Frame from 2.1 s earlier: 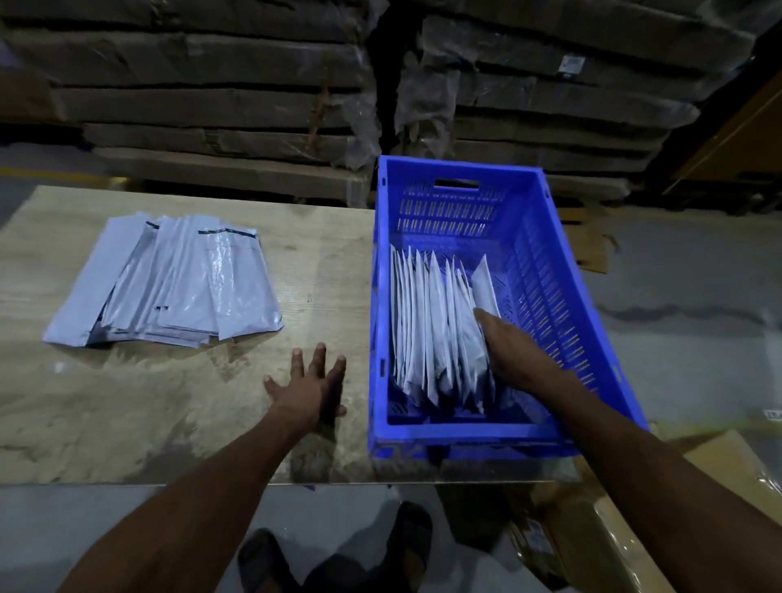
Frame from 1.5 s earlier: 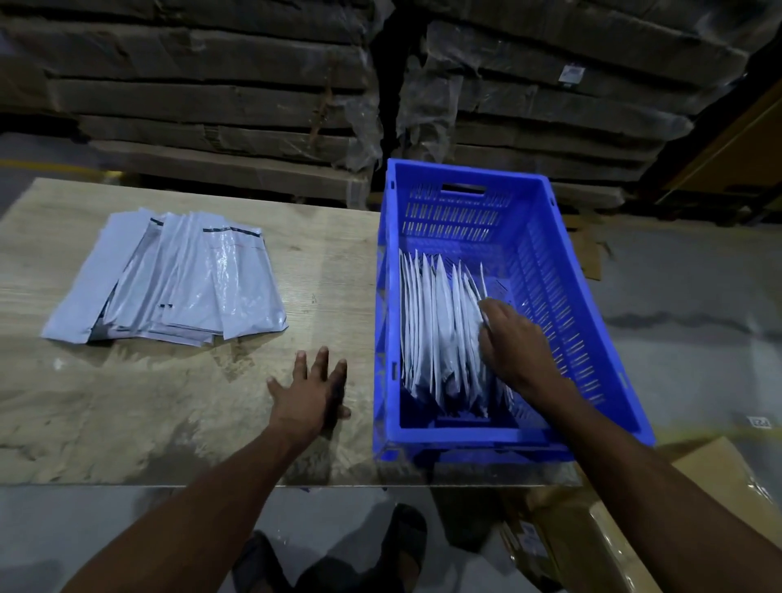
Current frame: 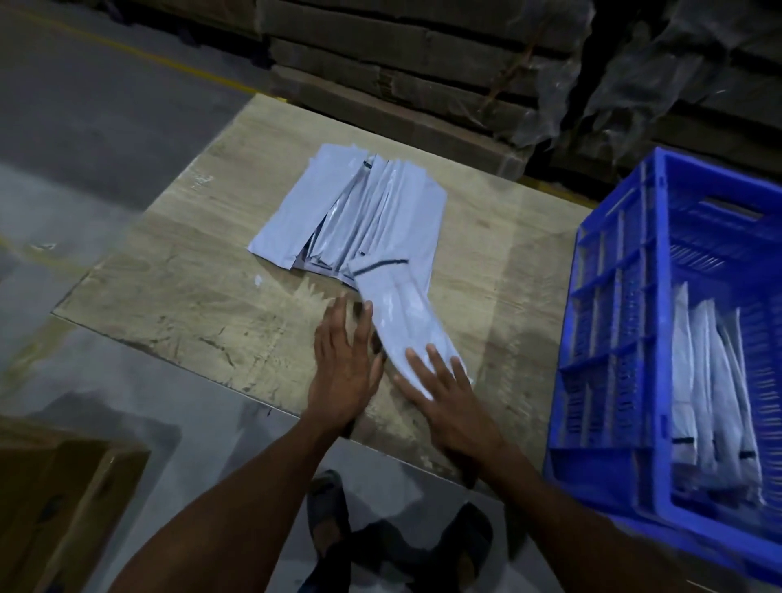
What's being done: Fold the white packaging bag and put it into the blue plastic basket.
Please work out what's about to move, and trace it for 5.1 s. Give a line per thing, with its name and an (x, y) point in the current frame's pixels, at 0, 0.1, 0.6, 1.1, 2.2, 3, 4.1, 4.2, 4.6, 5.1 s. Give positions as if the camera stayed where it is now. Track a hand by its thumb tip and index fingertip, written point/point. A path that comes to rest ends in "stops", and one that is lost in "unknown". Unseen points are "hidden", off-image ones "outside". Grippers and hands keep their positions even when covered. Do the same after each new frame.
white packaging bag: (409, 324) (402, 343) (393, 361) (383, 361) (388, 363) (387, 362) (389, 367) (386, 371) stops
left hand: (380, 348)/(362, 302) (372, 347)/(365, 300) (335, 392)/(336, 354) (394, 358)/(399, 332) (397, 368)/(400, 330) (396, 368)/(400, 330) (376, 369)/(371, 319) (373, 372)/(366, 325) (379, 372)/(386, 342) (359, 372)/(356, 328)
right hand: (449, 408)/(400, 370) (450, 418)/(402, 398) (453, 449)/(420, 419) (402, 372)/(411, 346) (409, 374)/(423, 341) (409, 374)/(422, 340) (407, 377)/(420, 343) (407, 379)/(417, 345) (390, 378)/(396, 347) (407, 386)/(426, 348)

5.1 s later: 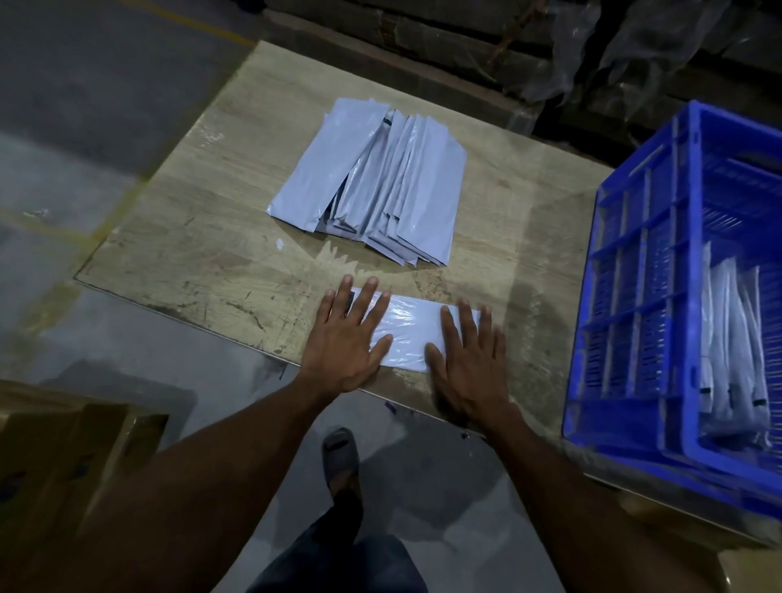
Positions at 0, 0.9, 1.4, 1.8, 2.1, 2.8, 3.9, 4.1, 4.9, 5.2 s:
white packaging bag: (413, 333) (416, 334) (415, 334) (416, 335) (415, 331) (431, 293) (410, 342) (411, 342) (410, 342) (417, 344)
left hand: (387, 333)/(381, 291) (389, 334)/(382, 291) (405, 374)/(401, 321) (418, 373)/(411, 316) (374, 385)/(379, 342) (380, 348)/(356, 289) (402, 347)/(397, 309) (400, 351)/(398, 310) (388, 353)/(376, 308) (390, 353)/(378, 308)
right hand: (434, 346)/(451, 309) (440, 377)/(465, 322) (446, 373)/(435, 332) (443, 388)/(444, 366) (463, 365)/(457, 359) (471, 350)/(456, 338) (412, 354)/(412, 321) (422, 356)/(432, 318) (423, 352)/(427, 315) (443, 356)/(459, 312)

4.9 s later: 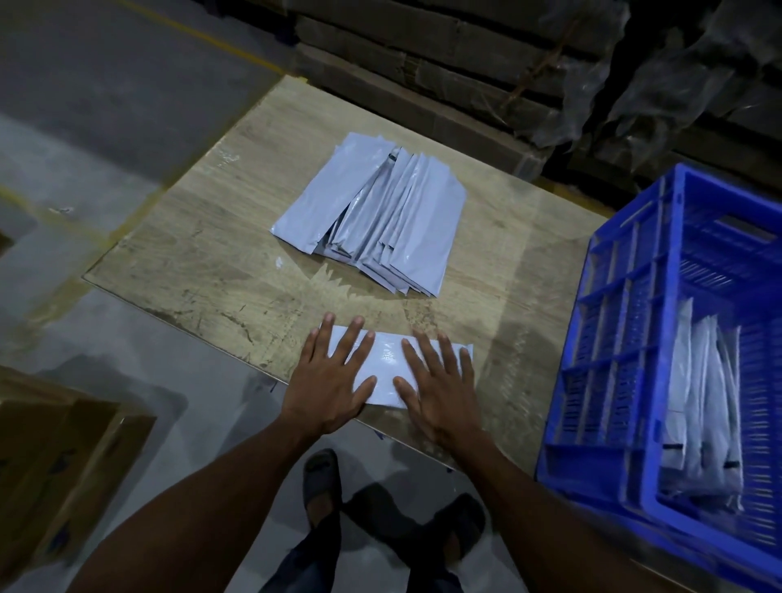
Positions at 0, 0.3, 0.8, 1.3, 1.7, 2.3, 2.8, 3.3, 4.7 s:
white packaging bag: (392, 368) (399, 371) (400, 355) (414, 348) (529, 294) outside (770, 418) (770, 425) hidden
white packaging bag: (431, 230) (431, 230) (431, 230) (431, 230) (431, 230) (431, 230) (431, 230) (431, 230) (440, 269)
left hand: (370, 377)/(364, 332) (372, 377)/(365, 332) (383, 394)/(381, 334) (388, 365)/(401, 317) (414, 374)/(408, 319) (506, 398)/(519, 355) (508, 398)/(530, 353) (509, 397)/(513, 354) (378, 347)/(355, 296)
right hand: (403, 379)/(412, 344) (422, 385)/(443, 344) (417, 390)/(412, 350) (441, 403)/(426, 390) (541, 349)/(527, 309) outside (761, 449)/(748, 424) (770, 406)/(773, 378) (416, 326)/(424, 318)

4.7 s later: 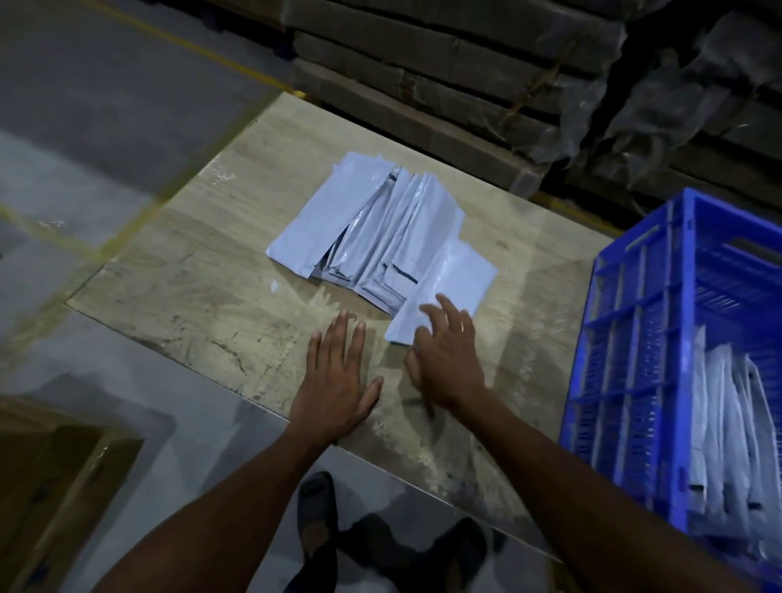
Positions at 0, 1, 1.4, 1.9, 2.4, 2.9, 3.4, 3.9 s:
white packaging bag: (442, 293) (404, 395) stops
left hand: (378, 376)/(354, 323) (356, 372)/(364, 348) (398, 405)/(404, 367) (389, 407)/(395, 367) (344, 396)/(341, 352) (342, 396)/(341, 352) (406, 404)/(407, 373) (371, 398)/(368, 353)
right hand: (418, 354)/(426, 345) (409, 408)/(419, 388) (412, 408)/(416, 371) (410, 410)/(429, 372) (411, 409)/(433, 370) (433, 419)/(454, 376) (417, 412)/(430, 373) (405, 437)/(411, 389)

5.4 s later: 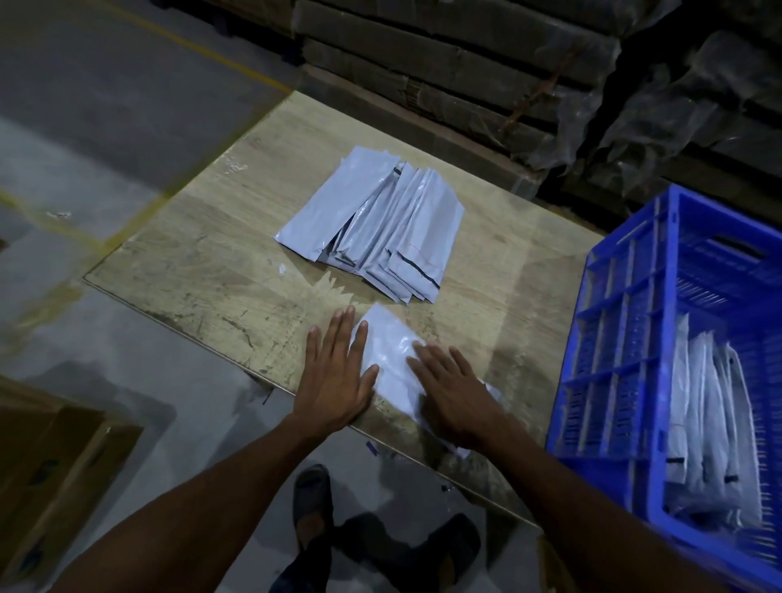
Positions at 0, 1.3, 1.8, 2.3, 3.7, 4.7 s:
white packaging bag: (418, 375) (410, 385) (414, 382) (417, 374) outside hidden
left hand: (371, 362)/(361, 322) (398, 400)/(399, 346) (395, 393)/(400, 344) (359, 410)/(393, 354) (513, 413)/(523, 368) (406, 365)/(382, 334)
right hand: (422, 399)/(417, 366) (417, 407)/(432, 360) (429, 426)/(430, 424) (423, 445)/(391, 425) outside (517, 299)/(514, 286)

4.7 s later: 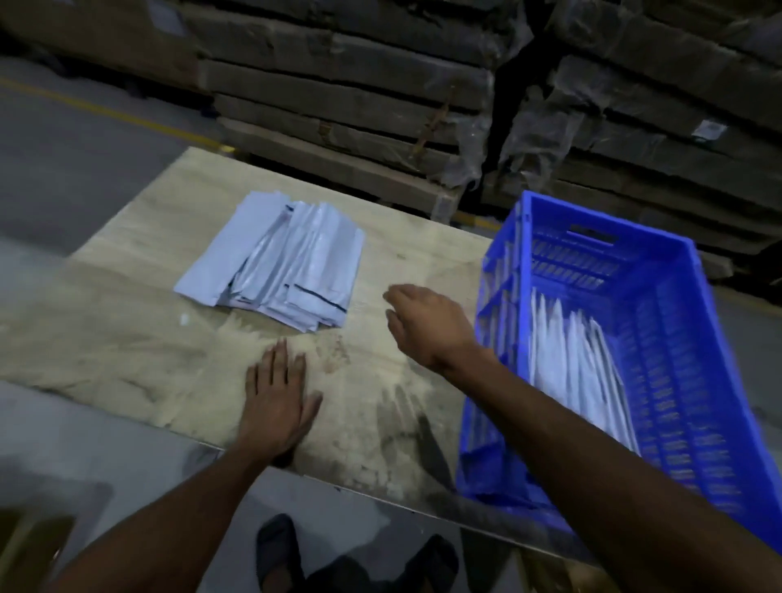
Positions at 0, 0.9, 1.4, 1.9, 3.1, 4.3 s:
white packaging bag: (330, 269) (339, 290) (359, 359) (326, 402) stops
left hand: (317, 392)/(295, 366) (306, 369)/(276, 331) (290, 403)/(314, 361) (306, 403)/(314, 374) (296, 409)/(294, 370) (296, 416)/(292, 372)
right hand: (392, 311)/(392, 300) (340, 348)/(336, 338) (339, 356)/(345, 340) (311, 417)/(318, 386) (324, 413)/(333, 377) (338, 411)/(355, 368)

